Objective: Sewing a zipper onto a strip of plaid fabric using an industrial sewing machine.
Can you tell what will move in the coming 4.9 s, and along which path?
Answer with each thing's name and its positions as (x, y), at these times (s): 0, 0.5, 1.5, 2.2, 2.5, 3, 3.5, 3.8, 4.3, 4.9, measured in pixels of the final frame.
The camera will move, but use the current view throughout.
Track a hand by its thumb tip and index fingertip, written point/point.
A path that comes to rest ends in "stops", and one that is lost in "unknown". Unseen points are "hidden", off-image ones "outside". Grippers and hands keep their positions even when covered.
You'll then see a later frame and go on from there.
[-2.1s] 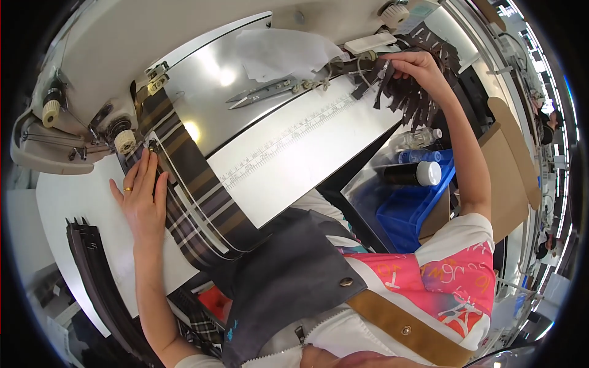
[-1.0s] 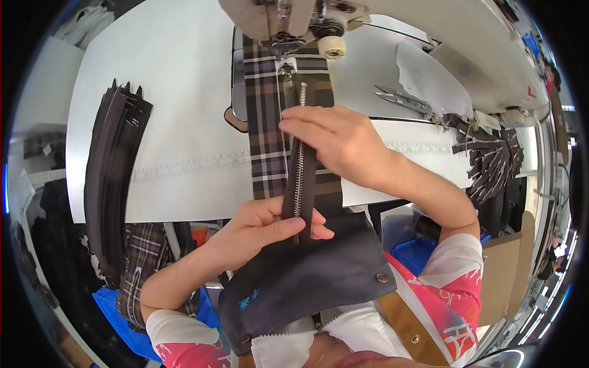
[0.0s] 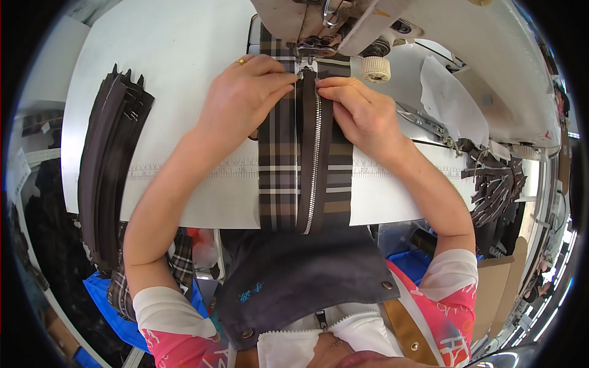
plaid fabric strip: (283, 152) (285, 156) (287, 153) (299, 151) (299, 123) (295, 133) (283, 155) (287, 145) (336, 163) (334, 160)
dark zipper with metal teeth: (316, 155) (313, 151) (312, 147) (322, 154) (327, 143) (321, 149) (309, 151) (312, 149) stops
dark fabric strip: hidden hidden hidden hidden hidden (91, 149) (216, 174) (226, 177) (274, 162) (271, 155)
left hand: (288, 100)/(288, 87) (287, 93)/(292, 82) (285, 95)/(298, 80) (287, 103)/(299, 86) (128, 126)/(125, 121) (97, 101)/(92, 102) (182, 151)/(208, 124) (208, 131)/(229, 106) (267, 96)/(295, 79) (268, 92)/(296, 76)
right hand: (331, 100)/(326, 94) (324, 99)/(317, 91) (328, 98)/(315, 83) (323, 100)/(319, 80) (328, 97)/(322, 79) (323, 96)/(318, 81) (316, 96)/(312, 80) (318, 99)/(318, 84) (314, 101)/(314, 84) (313, 105)/(314, 85)

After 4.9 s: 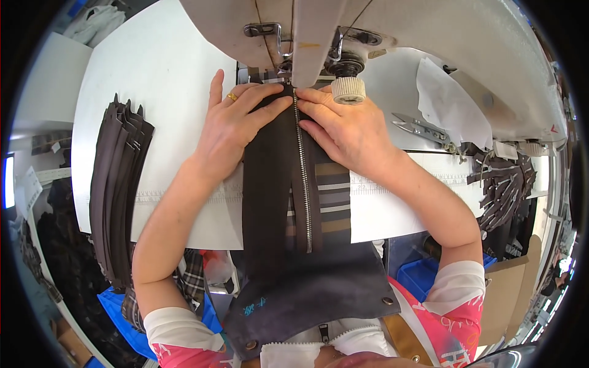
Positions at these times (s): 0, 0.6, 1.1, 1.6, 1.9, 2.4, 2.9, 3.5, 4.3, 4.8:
plaid fabric strip: (331, 179) (332, 180) (335, 179) (334, 178) (335, 173) (328, 169) (328, 169) (335, 167) stops
dark fabric strip: (267, 179) (268, 182) (273, 185) (273, 182) (274, 179) (270, 179) (265, 180) (272, 181) (273, 181) (279, 185)
left hand: (260, 117)/(286, 99) (260, 117)/(288, 98) (267, 130)/(294, 104) (268, 129)/(293, 105) (268, 122)/(294, 99) (245, 122)/(293, 95) (249, 121)/(287, 98) (270, 123)/(294, 97) (268, 121)/(294, 101) (269, 242)/(284, 221)
right hand: (305, 125)/(304, 105) (307, 124)/(305, 106) (307, 120)/(304, 96) (307, 120)/(302, 96) (319, 124)/(317, 97) (563, 117)/(558, 112) (412, 134)/(406, 101) (326, 100)/(324, 77) (329, 107)/(306, 94) (334, 253)/(317, 244)

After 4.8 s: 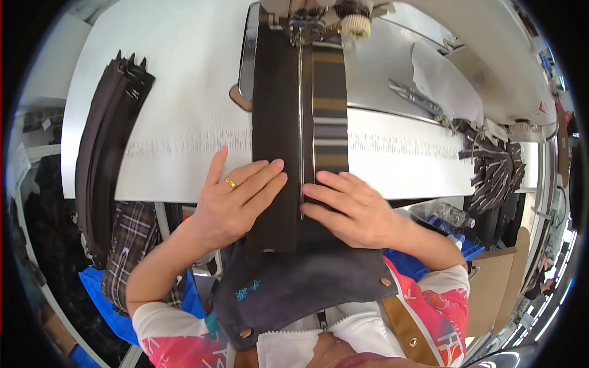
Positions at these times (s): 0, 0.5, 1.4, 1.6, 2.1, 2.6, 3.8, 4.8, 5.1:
plaid fabric strip: (329, 133) (336, 132) (335, 141) (334, 141) (331, 144) (331, 125) (332, 121) (298, 168) (297, 157)
dark zipper with metal teeth: (304, 129) (314, 137) (310, 146) (309, 146) (304, 148) (303, 133) (303, 119) (300, 79) (299, 69)
dark fabric strip: (275, 138) (274, 144) (276, 147) (275, 149) (277, 148) (277, 137) (277, 130) (278, 81) (274, 47)
left hand: (260, 199)/(278, 175) (266, 194)/(284, 175) (267, 200)/(286, 179) (264, 201)/(285, 181) (267, 199)/(288, 182) (250, 202)/(284, 187) (281, 89)/(289, 70) (287, 95)/(292, 61) (283, 86)/(291, 59)
right hand: (327, 215)/(311, 203) (316, 207)/(305, 198) (319, 223)/(313, 216) (322, 225)/(310, 216) (307, 225)/(302, 215) (315, 209)/(300, 182) (312, 198)/(299, 174) (310, 138)/(299, 111) (309, 112)/(299, 88)

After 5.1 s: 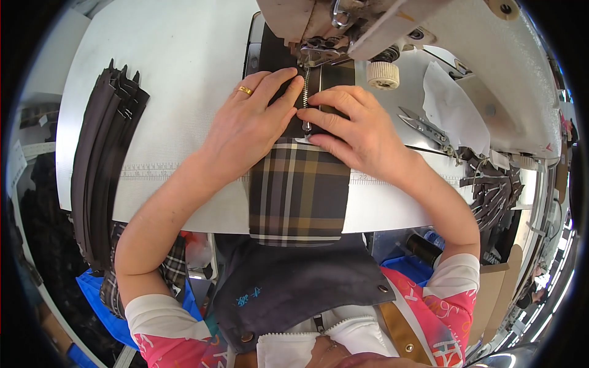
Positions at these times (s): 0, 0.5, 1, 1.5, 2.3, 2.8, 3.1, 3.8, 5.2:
plaid fabric strip: (299, 184) (299, 168) (302, 145) (300, 145) (300, 146) (299, 148) (300, 148) (299, 143) (283, 133)
dark zipper with metal teeth: (306, 92) (308, 85) (310, 76) (308, 75) (304, 76) (304, 77) (302, 75) (308, 73) (308, 72)
dark fabric strip: (279, 64) (281, 64) (280, 47) (279, 48) (280, 45) stops
left hand: (287, 109)/(298, 80) (282, 113)/(298, 93) (288, 87)/(303, 72) (284, 85)/(293, 74) (287, 89)/(296, 78) (290, 79)/(291, 74) (290, 84)/(293, 73) (293, 69)/(293, 64) (290, 75)/(290, 69)
right hand: (314, 139)/(305, 114) (322, 128)/(305, 109) (332, 107)/(321, 91) (327, 78)/(324, 67) (311, 90)/(312, 76) (315, 89)/(307, 72) (311, 85)/(310, 71) (331, 91)/(331, 78) (302, 179)/(296, 142)

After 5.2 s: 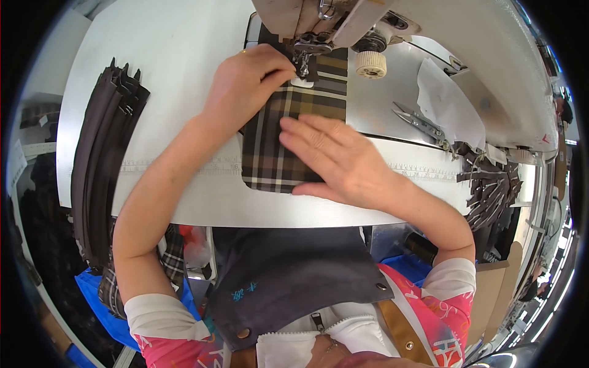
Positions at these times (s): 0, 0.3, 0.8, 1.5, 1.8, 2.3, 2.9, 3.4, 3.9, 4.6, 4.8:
plaid fabric strip: (281, 129) (277, 96) (293, 110) (296, 138) (295, 138) (298, 139) (297, 129) (297, 127) (300, 119) stops
left hand: (287, 72)/(287, 67) (285, 64)/(287, 63) (285, 67)/(285, 65) (280, 78)/(291, 70) (273, 81)/(292, 72) (273, 82)/(295, 73) (275, 74)/(294, 68) (278, 70)/(294, 65) (277, 69)/(291, 66) stops
right hand: (299, 174)/(293, 137) (273, 136)/(275, 127) (292, 170)/(296, 148) (320, 89)/(310, 72) (324, 89)/(311, 74) (329, 93)/(305, 80) (329, 86)/(307, 72) (329, 87)/(309, 70) (567, 128)/(567, 126) (540, 162)/(536, 154) (559, 194)/(560, 174)

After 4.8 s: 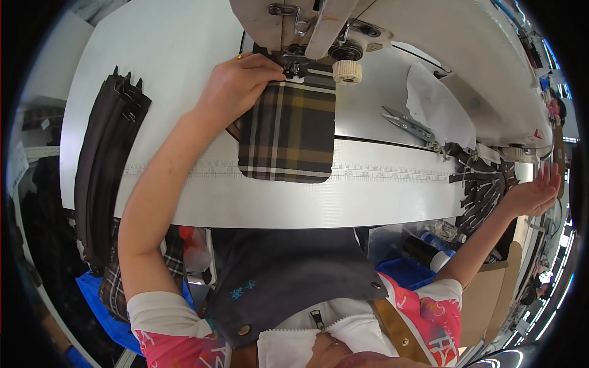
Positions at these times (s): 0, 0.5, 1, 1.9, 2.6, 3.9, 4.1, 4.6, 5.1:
plaid fabric strip: (287, 127) (279, 121) (226, 66) (270, 169) (263, 168) (263, 158) stops
dark zipper with metal teeth: (293, 72) (215, 40) (161, 27) (293, 169) (285, 187) (294, 167) (295, 166) (295, 168) (295, 163)
dark fabric strip: (267, 52) (265, 57) (149, 48) (319, 177) (309, 205) (318, 171) stops
left hand: (265, 79)/(277, 75) outside (101, 50)/(96, 34) (320, 222)/(334, 201) (262, 119)/(277, 94) (276, 108)/(279, 81) (277, 109)/(282, 82) (278, 116)/(282, 90) (280, 115)/(281, 93)
right hand: (555, 189)/(555, 169) (320, 100)/(320, 93) (328, 91)/(329, 86) (312, 141)/(306, 127) (303, 165)/(301, 157) (314, 101)/(300, 90) (316, 104)/(301, 91) (310, 112)/(302, 97) (313, 111)/(313, 97)

